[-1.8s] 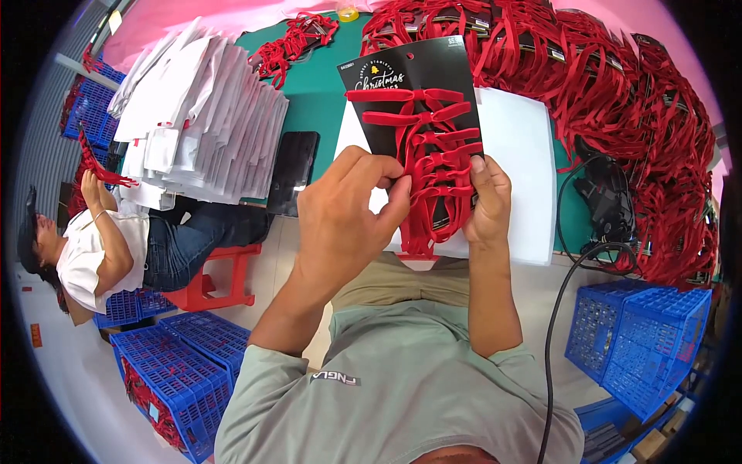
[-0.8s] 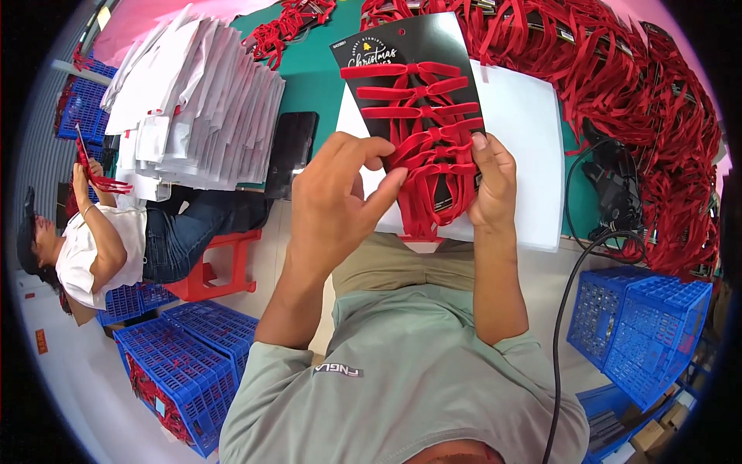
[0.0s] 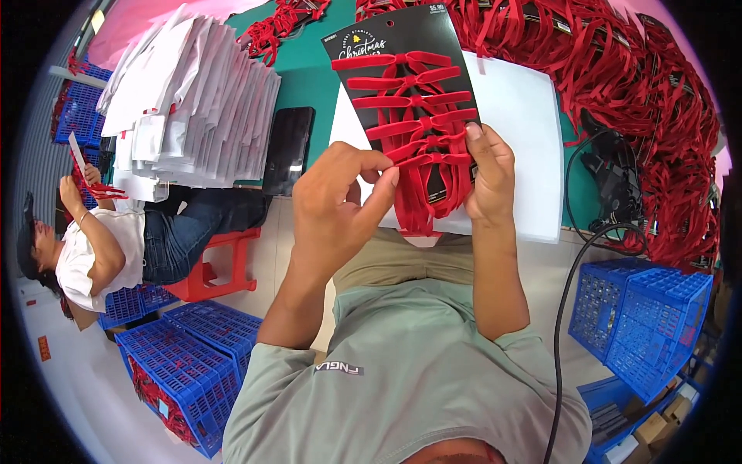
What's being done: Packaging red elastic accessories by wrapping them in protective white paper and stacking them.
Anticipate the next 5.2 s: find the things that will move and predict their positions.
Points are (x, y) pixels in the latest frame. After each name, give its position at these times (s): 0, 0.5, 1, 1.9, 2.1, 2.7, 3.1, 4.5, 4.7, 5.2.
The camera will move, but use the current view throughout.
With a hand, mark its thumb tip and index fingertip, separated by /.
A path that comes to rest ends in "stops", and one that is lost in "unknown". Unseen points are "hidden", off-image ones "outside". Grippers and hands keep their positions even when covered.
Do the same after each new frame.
left hand: (389, 176)/(385, 169) (394, 189)/(387, 182) (421, 171)/(420, 157) (415, 174)/(410, 162) (365, 169)/(351, 156) (370, 164)/(367, 152) (384, 194)/(386, 181) (387, 203)/(384, 185) (384, 196)/(375, 181) (370, 197)/(369, 195)

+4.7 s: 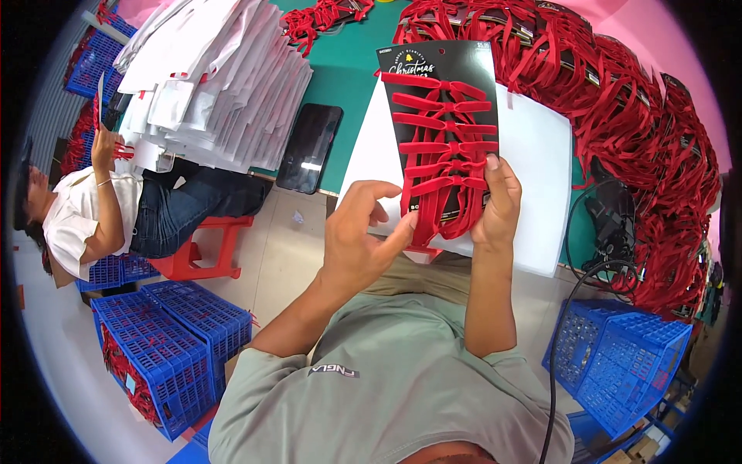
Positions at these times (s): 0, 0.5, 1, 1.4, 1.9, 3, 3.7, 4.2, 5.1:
black card with red ribbon bows: (446, 135) (447, 134) (447, 134) (443, 134) (440, 133) (447, 130) (436, 137) (429, 138) (416, 139)
left hand: (402, 210)/(397, 193) (387, 208)/(388, 206) (387, 217)/(388, 213) (391, 168)/(391, 159) (395, 179)/(391, 180) (433, 238)/(431, 232) (413, 192)/(408, 185) (391, 217)/(376, 200) (378, 125)/(374, 103)

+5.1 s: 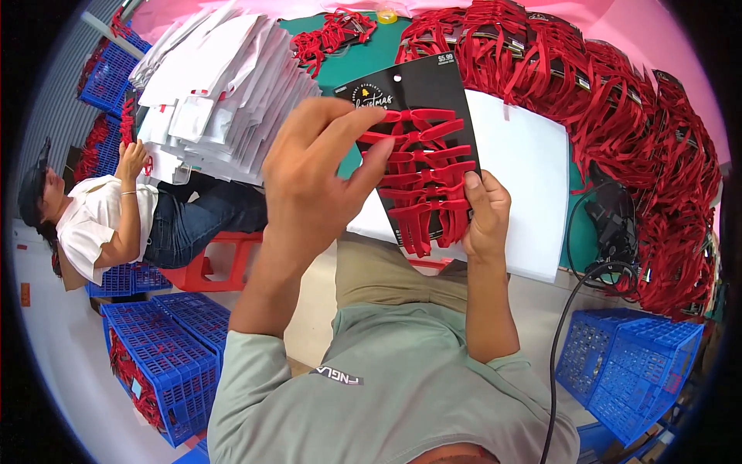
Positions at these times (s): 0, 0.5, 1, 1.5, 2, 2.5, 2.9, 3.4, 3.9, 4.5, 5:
black card with red ribbon bows: (417, 153) (410, 156) (406, 157) (406, 157) (419, 152) (439, 131) (437, 132) (430, 129) (433, 127) (434, 125) (431, 120)
left hand: (378, 138)/(373, 119) (394, 130)/(386, 122) (391, 131)/(380, 125) (399, 123)/(388, 108) (368, 111)/(353, 108) (389, 201)/(386, 195) (406, 215)/(398, 212) (401, 240)/(399, 235) (404, 211)/(404, 196) (399, 226)/(389, 216) (420, 240)/(419, 237)
right hand: (472, 177)/(456, 173) (464, 180)/(450, 182) (463, 181)/(447, 181) (458, 181)/(445, 183) (468, 171)/(451, 175) (491, 158)/(472, 150) (490, 160)/(472, 152) (485, 158)/(465, 150) (485, 155)/(468, 149) (489, 157)/(468, 147) (488, 153)/(466, 143)

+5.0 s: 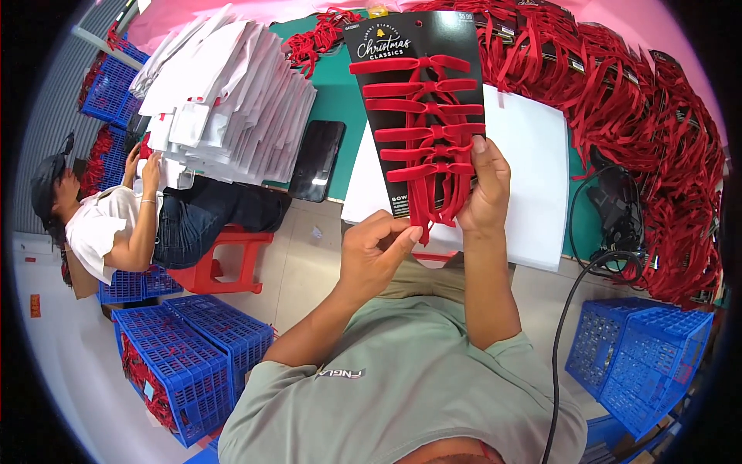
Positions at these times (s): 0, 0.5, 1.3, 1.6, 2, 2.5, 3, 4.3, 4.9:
black card with red ribbon bows: (423, 111) (422, 116) (394, 132) (381, 130) (363, 112) (345, 99) (340, 103) (353, 109) (342, 70)
left hand: (417, 232)/(417, 228) (422, 241)/(422, 232) (385, 114)/(372, 41) (362, 98)/(357, 38) (332, 70)/(318, 14) (314, 64)/(295, 8) (308, 70)/(290, 15) (318, 66)/(300, 12) outside
right hand: (481, 141)/(460, 132) (478, 143)/(458, 134) (452, 149)/(432, 147) (454, 143)/(424, 137) (448, 154)/(409, 156) (434, 159)/(415, 154) (429, 172)/(432, 166) (439, 166)/(410, 170) (393, 196)/(352, 159)

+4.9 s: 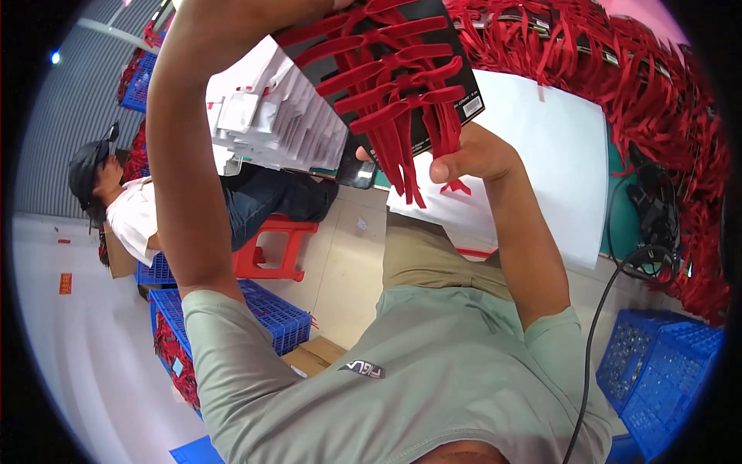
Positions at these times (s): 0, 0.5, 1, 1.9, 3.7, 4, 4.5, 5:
black card with red ribbon bows: (383, 58) (388, 46) (388, 49) (412, 59) (497, 147) (486, 146) (474, 149) (473, 147)
left hand: outside outside outside outside (411, 122)/(406, 132) (424, 133)/(414, 142) (417, 136)/(409, 145) (410, 137)/(405, 143)
right hand: (433, 178)/(396, 144) (416, 173)/(395, 156) (415, 149)/(419, 110) (462, 150)/(451, 162) (545, 165)/(551, 176) (544, 166)/(552, 178) (555, 173)/(559, 181) (585, 151)/(589, 140)

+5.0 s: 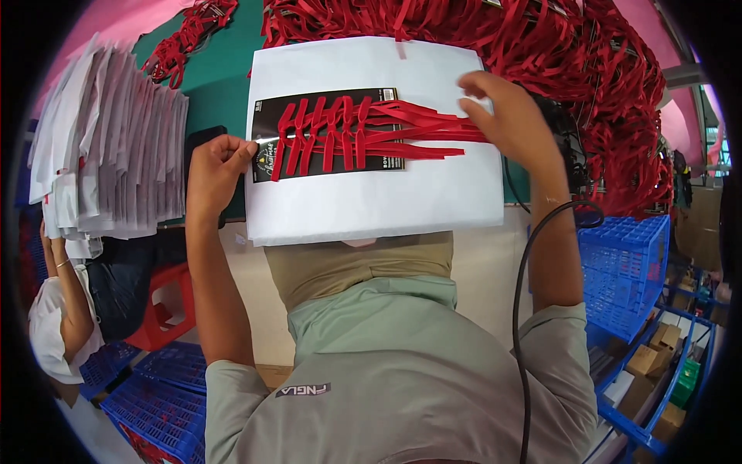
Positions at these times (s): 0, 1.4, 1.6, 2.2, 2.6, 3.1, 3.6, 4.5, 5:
right hand: (465, 104)/(467, 91) (421, 118)/(422, 117) (417, 127)/(420, 123) (426, 109)/(421, 102) (442, 115)/(426, 107) (497, 117)/(488, 103) (445, 158)/(438, 135) (401, 229)/(397, 221) (403, 206)/(403, 200)

